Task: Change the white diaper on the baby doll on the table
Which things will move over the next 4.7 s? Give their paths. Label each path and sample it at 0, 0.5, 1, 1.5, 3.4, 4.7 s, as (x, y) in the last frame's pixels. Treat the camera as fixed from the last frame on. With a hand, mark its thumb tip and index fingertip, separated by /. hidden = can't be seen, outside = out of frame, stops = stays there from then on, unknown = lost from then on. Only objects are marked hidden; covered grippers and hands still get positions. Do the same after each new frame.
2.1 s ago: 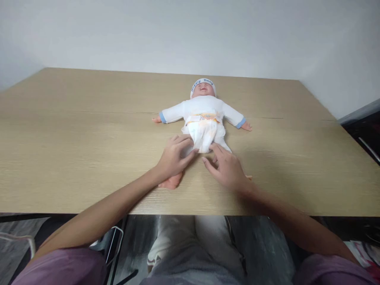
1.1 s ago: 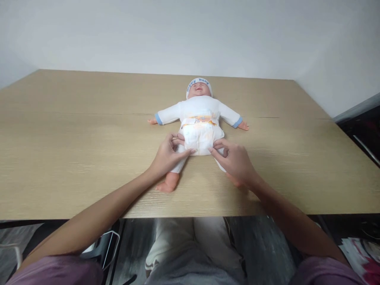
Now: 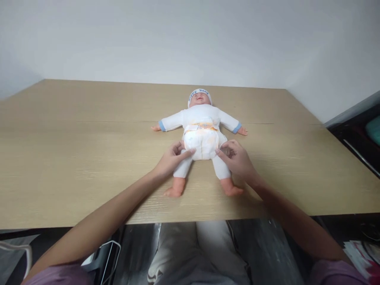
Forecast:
baby doll in white outfit: (201, 120) (201, 120) (201, 120) (202, 118) outside outside
white diaper with orange print: (202, 142) (201, 143) (202, 142) (202, 142) outside outside
left hand: (197, 150)/(192, 150) (197, 151)/(189, 152) (190, 146)/(189, 149) (179, 129)/(174, 119) outside outside
right hand: (217, 150)/(221, 151) (217, 138)/(209, 126) (225, 137)/(217, 122) (224, 125)/(228, 117) (238, 272)/(224, 254) outside

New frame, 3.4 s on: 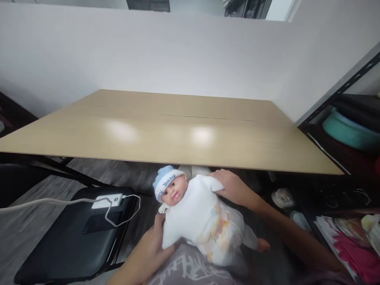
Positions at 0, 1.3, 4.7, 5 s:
baby doll in white outfit: (197, 212) (190, 210) hidden (187, 208)
white diaper with orange print: (223, 236) (212, 223) (204, 174) (204, 174)
left hand: (175, 239)/(171, 220) (199, 209)/(199, 211) unknown
right hand: (213, 186)/(206, 179) (197, 197)/(196, 203) (208, 189)/(214, 174) unknown

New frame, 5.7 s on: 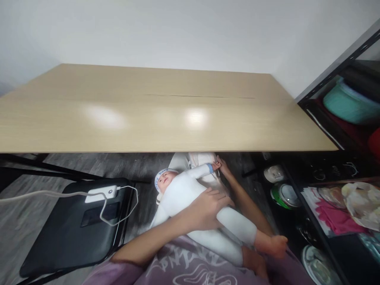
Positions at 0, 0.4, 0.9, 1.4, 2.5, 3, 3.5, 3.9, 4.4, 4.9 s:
baby doll in white outfit: (186, 198) (185, 197) (185, 197) (181, 208) (205, 156) (194, 124) (196, 99) (196, 89) (196, 89) (196, 85)
left hand: (226, 224)/(233, 209) (226, 221)/(233, 207) (225, 219)/(235, 208) (160, 213)/(155, 206) (172, 152)/(173, 142) (169, 120)/(164, 119) (176, 98)/(167, 95) (177, 91)/(170, 88) (174, 94)/(168, 88) (170, 94)/(165, 88)

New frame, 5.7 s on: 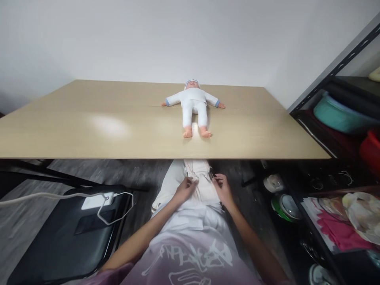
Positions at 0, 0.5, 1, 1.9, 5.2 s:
baby doll in white outfit: (194, 97) (194, 97) (194, 97) (194, 97) (185, 89)
white diaper with orange print: (203, 184) (206, 203) (196, 163) (194, 163) (189, 122)
left hand: (198, 180)/(193, 183) (202, 193)/(196, 186) (190, 169)/(187, 166) (188, 177)/(184, 163) (197, 108)/(199, 98)
right hand: (214, 179)/(215, 177) (214, 188)/(209, 183) (203, 167)/(201, 164) (188, 155)/(186, 144) (194, 115)/(200, 99)

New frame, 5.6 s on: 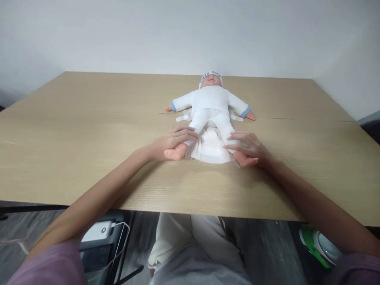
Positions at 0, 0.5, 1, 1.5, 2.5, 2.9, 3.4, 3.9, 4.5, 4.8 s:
baby doll in white outfit: (210, 102) (211, 112) stops
white diaper with orange print: (210, 147) (210, 147) (210, 147) (210, 140) (212, 119) (211, 133) (214, 135) (210, 141) stops
left hand: (189, 153)/(200, 144) (187, 155)/(199, 149) (195, 158)/(197, 148) (198, 145)/(198, 145) (201, 98)/(202, 103) (201, 111)/(193, 117) (223, 116)/(223, 113) (234, 135)/(230, 125) (230, 135)/(229, 122) (230, 133)/(228, 116)
right hand: (236, 150)/(224, 149) (238, 150)/(224, 151) (239, 145)/(227, 146) (225, 152)/(217, 143) (220, 101)/(218, 103) (227, 111)/(225, 113) (239, 135)/(244, 137) (237, 137)/(246, 139) (236, 116)/(240, 127) (218, 117)/(223, 121)

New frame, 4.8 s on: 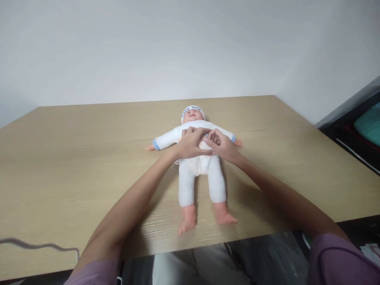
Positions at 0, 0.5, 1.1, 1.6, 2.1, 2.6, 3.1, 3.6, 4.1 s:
left hand: (217, 153)/(213, 136) (207, 138)/(206, 124) (174, 155)/(171, 154) (172, 157)/(165, 160) (168, 147)/(162, 155) (187, 134)/(188, 144) (185, 139)/(183, 140) (189, 156)/(184, 155) (195, 173)/(190, 171)
right hand: (204, 139)/(209, 141) (214, 155)/(203, 140) (211, 152)/(204, 141) (183, 150)/(184, 145) (182, 151)/(182, 145) (184, 147)/(181, 140) (190, 139)/(184, 134) (200, 145)/(191, 142) (209, 172)/(209, 172)

